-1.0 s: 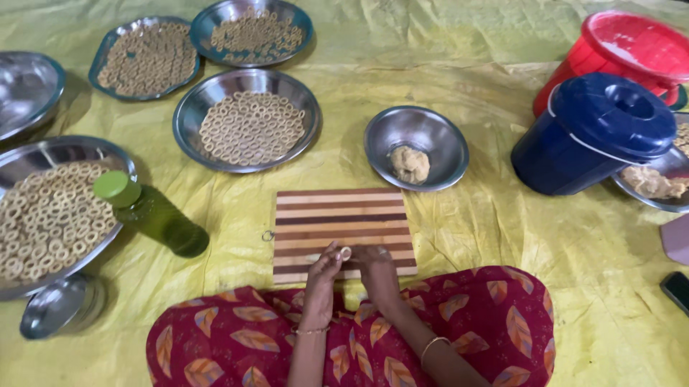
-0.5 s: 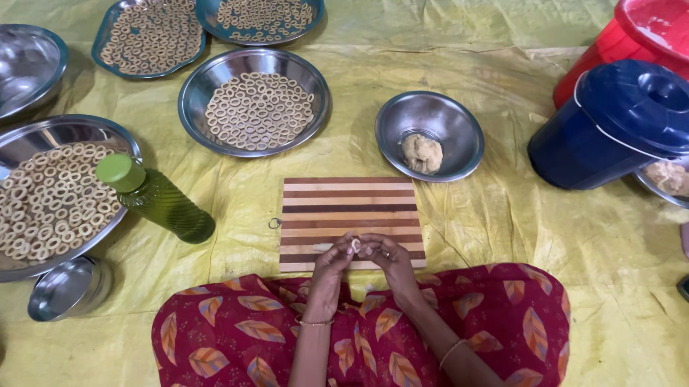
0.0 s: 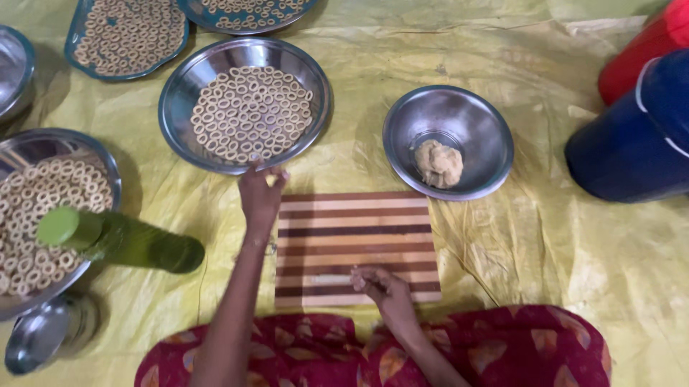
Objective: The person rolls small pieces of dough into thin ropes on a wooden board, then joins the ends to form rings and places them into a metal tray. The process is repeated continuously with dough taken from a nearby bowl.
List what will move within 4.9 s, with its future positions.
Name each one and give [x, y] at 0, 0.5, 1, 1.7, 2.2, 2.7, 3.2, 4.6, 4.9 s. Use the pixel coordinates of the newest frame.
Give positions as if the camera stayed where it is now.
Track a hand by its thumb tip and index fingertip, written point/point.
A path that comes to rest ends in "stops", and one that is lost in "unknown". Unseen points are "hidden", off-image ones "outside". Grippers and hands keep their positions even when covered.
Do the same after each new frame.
small dough ring: [283, 175] [302, 128] [304, 129] [310, 126] hidden hidden hidden hidden hidden
dough rope: [332, 279] [332, 279] [332, 279] [332, 279] [348, 279] [353, 275] [350, 274] [328, 276] [328, 276]
left hand: [286, 174]/[276, 170] [304, 130]/[302, 128] [300, 129]/[302, 127] [304, 124]/[304, 118] [347, 286]/[353, 275] [353, 297]/[362, 279] [358, 299]/[364, 277] [335, 272]/[356, 248] [330, 275]/[369, 252]
right hand: [359, 282]/[355, 273] [363, 283]/[357, 275] [364, 283]/[357, 277] [370, 275]/[363, 267] [381, 287]/[381, 276] [378, 280]/[375, 268] [377, 285]/[376, 274] [353, 281]/[354, 262] [296, 309]/[294, 267]

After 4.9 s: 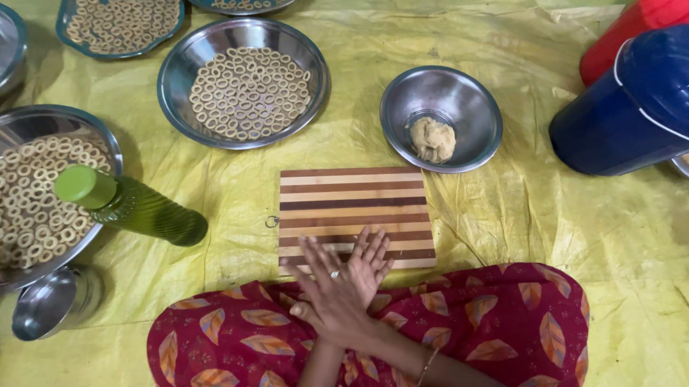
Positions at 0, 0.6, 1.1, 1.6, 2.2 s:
right hand: [300, 273]/[298, 232] [321, 241]/[323, 204] [328, 238]/[363, 206] [299, 299]/[288, 260] [339, 227]/[348, 190]

